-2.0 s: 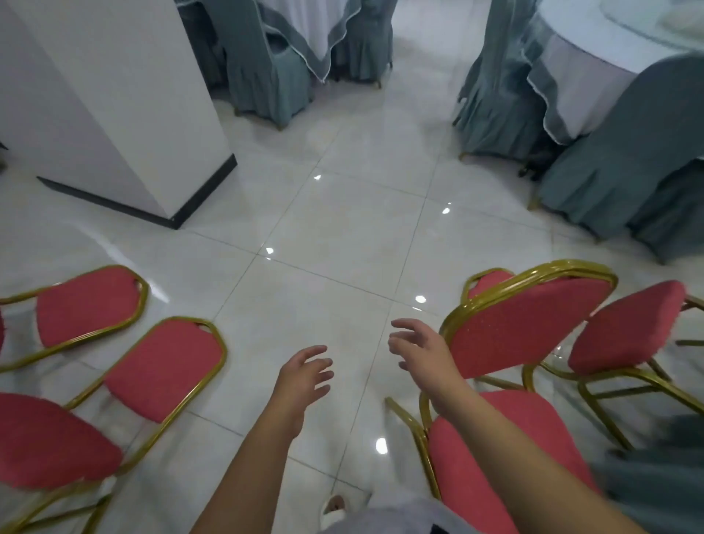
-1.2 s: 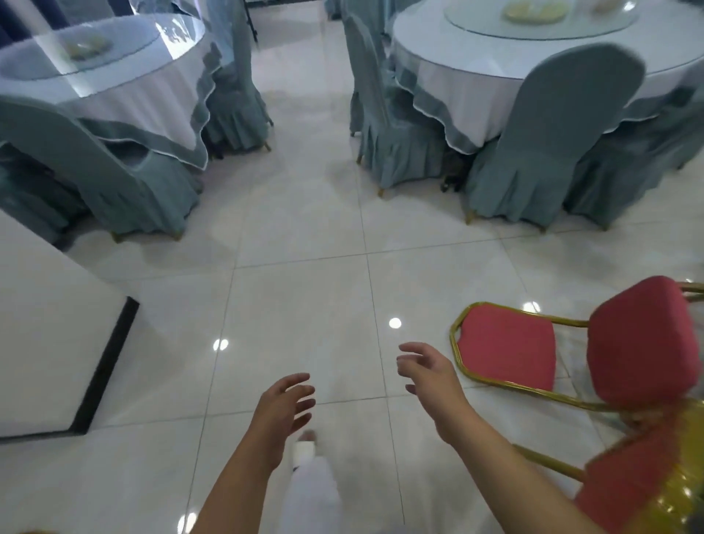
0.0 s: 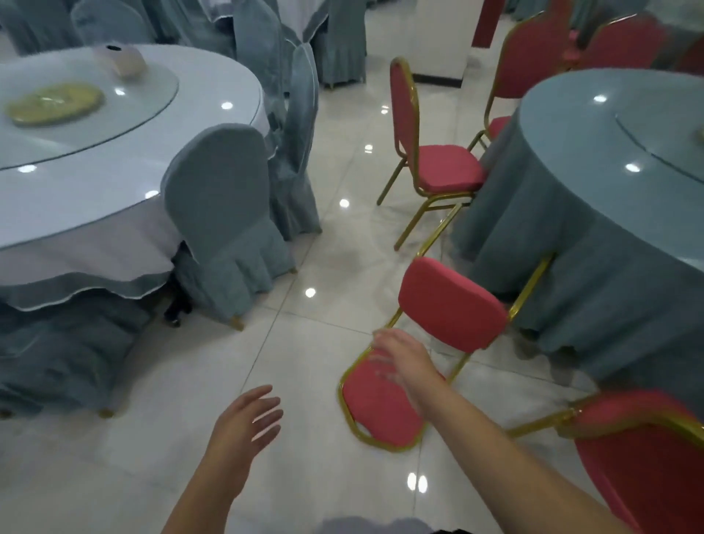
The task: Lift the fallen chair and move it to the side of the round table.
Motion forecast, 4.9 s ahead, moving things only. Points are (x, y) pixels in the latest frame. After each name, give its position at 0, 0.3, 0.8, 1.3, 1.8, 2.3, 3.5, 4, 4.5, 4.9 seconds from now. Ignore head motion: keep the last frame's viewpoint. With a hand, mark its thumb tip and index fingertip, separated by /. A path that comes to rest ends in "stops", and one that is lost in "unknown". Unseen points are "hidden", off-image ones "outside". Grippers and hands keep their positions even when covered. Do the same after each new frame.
red chair with gold frame: (440, 317) (440, 317) (440, 317) (440, 317) (440, 317) (440, 317) (411, 355) (415, 333) (437, 245) (439, 229)
left hand: (269, 406)/(275, 396) (271, 294)/(277, 291) (352, 204)/(358, 204) (418, 192)/(423, 194) (420, 260)/(420, 263) (390, 270)/(386, 275) (359, 367)/(354, 363) (356, 351)/(355, 355) (364, 276)/(366, 277) (383, 186)/(383, 192)
right hand: (373, 339)/(370, 338) (355, 276)/(353, 277) (417, 248)/(416, 250) (454, 244)/(449, 250) (383, 321)/(377, 324) (358, 333)/(355, 336) (359, 427)/(357, 433) (354, 422)/(358, 428) (384, 313)/(389, 320) (408, 201)/(408, 209)

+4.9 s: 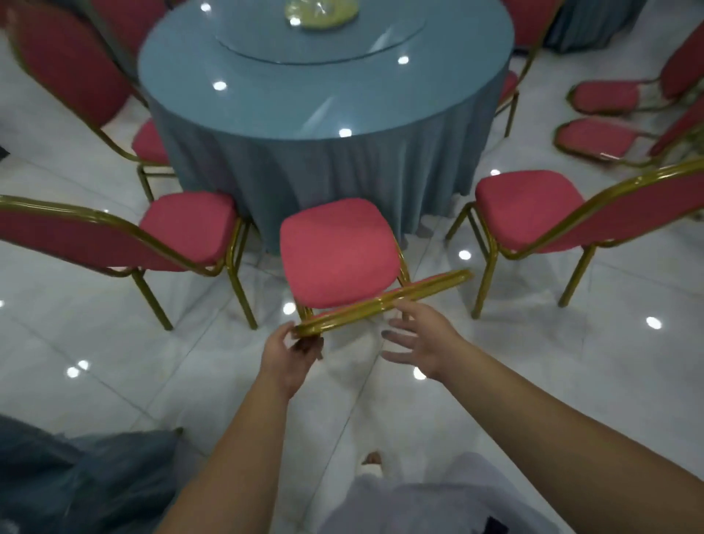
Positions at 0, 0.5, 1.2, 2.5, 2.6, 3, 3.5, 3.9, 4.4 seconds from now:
red chair with gold frame: (350, 275) (335, 233) (335, 233) hidden hidden hidden hidden hidden hidden
left hand: (300, 327)/(307, 330) (408, 313)/(410, 318) outside outside outside outside outside outside outside
right hand: (391, 305)/(390, 308) (520, 304)/(514, 307) outside outside outside outside outside outside outside

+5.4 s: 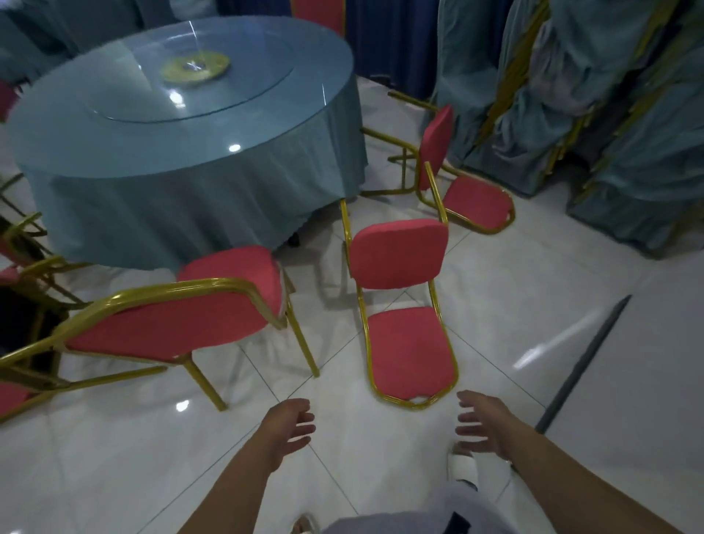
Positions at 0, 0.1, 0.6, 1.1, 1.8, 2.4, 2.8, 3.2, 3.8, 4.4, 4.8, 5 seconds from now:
red chair with gold frame: (400, 275) (400, 275) (400, 275) (400, 275) (391, 271) (346, 217) (346, 217) (346, 217) hidden hidden hidden hidden
left hand: (310, 406)/(312, 411) (337, 402)/(338, 409) (395, 377)/(397, 378) (379, 373)/(370, 374) (371, 348)/(369, 353) (401, 246)/(401, 243) (383, 355)/(382, 349) (183, 472)/(187, 464) outside outside outside outside
right hand: (453, 396)/(456, 411) (471, 386)/(475, 401) (499, 362)/(506, 371) (445, 360)/(459, 358) (455, 334)/(453, 335) (487, 192)/(481, 189) (425, 285)/(422, 288) (231, 355)/(235, 354) outside outside outside outside

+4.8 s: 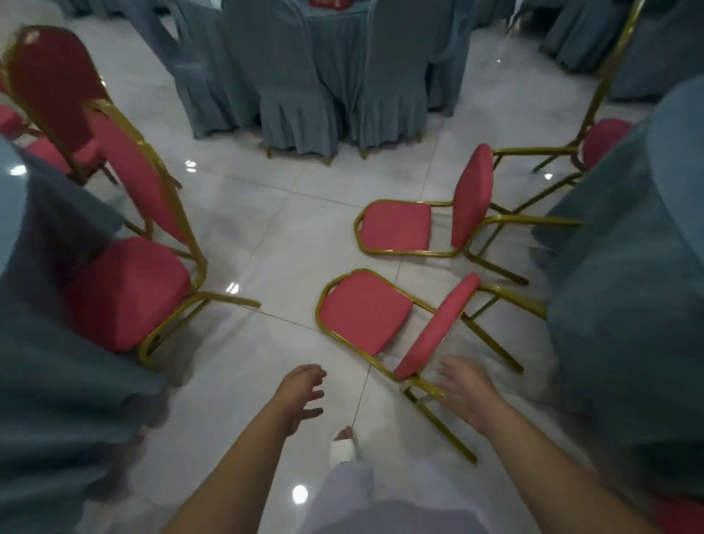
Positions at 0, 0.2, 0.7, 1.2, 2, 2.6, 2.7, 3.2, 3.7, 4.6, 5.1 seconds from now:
red chair with gold frame: (424, 333) (424, 333) (424, 333) (430, 325) (378, 246) (416, 271) (428, 275) (523, 308) stops
left hand: (322, 370)/(324, 370) (337, 338)/(338, 341) (423, 346)/(426, 357) (418, 330)/(423, 337) (382, 267)/(375, 269) (509, 344)/(510, 345) (524, 350)/(519, 354) (439, 332)/(437, 335) (336, 252)/(337, 258) (329, 102)/(330, 108) (377, 105)/(376, 110)
right hand: (440, 359)/(437, 360) (445, 342)/(451, 347) (468, 303)/(495, 310) (442, 300)/(450, 301) (413, 231)/(414, 227) (518, 286)/(525, 284) (538, 302)/(544, 300) (509, 344)/(507, 334) (379, 241)/(378, 239) (408, 130)/(409, 137) (416, 148)/(414, 154)

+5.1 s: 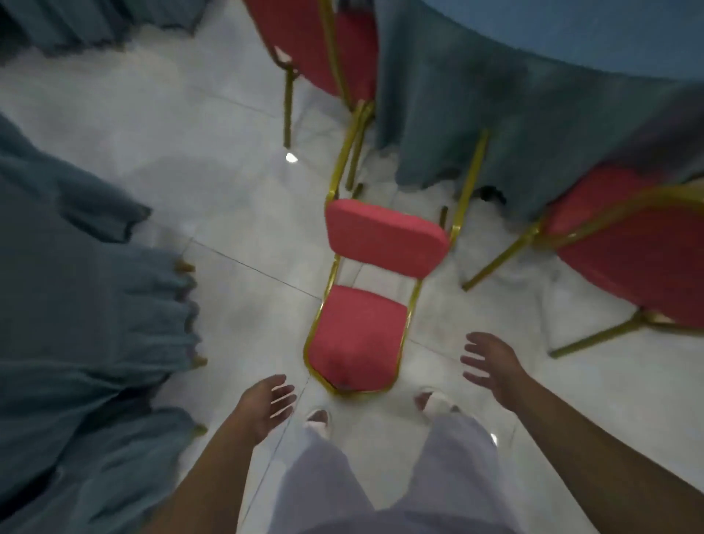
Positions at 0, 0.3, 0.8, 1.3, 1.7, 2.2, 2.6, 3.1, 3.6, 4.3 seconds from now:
red chair with gold frame: (380, 255) (380, 255) (371, 289) (376, 281) (401, 268) (468, 196) (468, 196) (468, 196) (468, 196) hidden
left hand: (284, 381)/(288, 381) (274, 352)/(275, 356) (312, 343)/(307, 345) (301, 352)/(302, 357) (283, 330)/(285, 330) (311, 239)/(316, 227) (258, 205)/(267, 206) (152, 132)/(162, 131) outside outside
right hand: (466, 338)/(463, 339) (401, 384)/(407, 388) (385, 354)/(395, 364) (395, 377)/(401, 380) (429, 399)/(436, 401) (462, 316)/(463, 310) (366, 207)/(370, 208) (225, 57)/(226, 57) outside outside

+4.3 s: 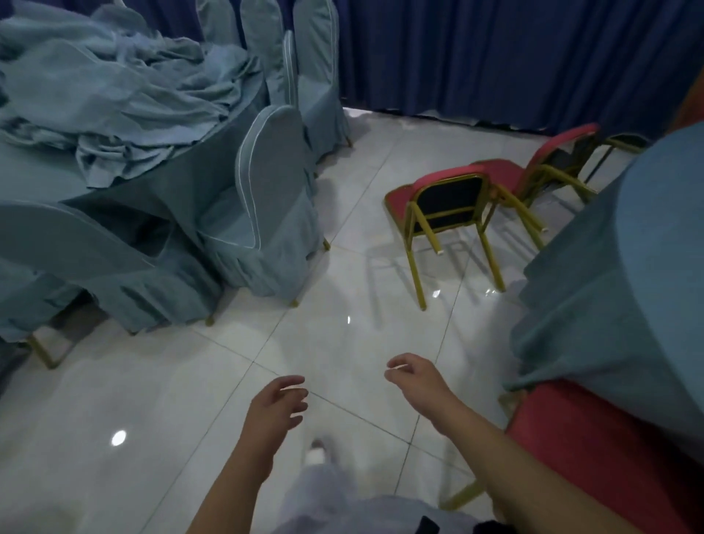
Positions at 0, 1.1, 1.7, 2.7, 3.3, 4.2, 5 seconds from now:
red chair with gold frame: (445, 204) (445, 204) (445, 204) (445, 190) (447, 133) (462, 143) (471, 131)
left hand: (301, 397)/(306, 385) (421, 164)/(423, 164) (417, 170)/(413, 176) (417, 182)/(419, 188) (423, 142)/(423, 141) (448, 179)/(441, 180) (408, 150)/(405, 153)
right hand: (386, 372)/(386, 369) (495, 162)/(495, 164) (489, 153)/(494, 153) (478, 166)/(478, 172) (494, 128)/(492, 126) (493, 174)/(504, 179) (450, 142)/(455, 141)

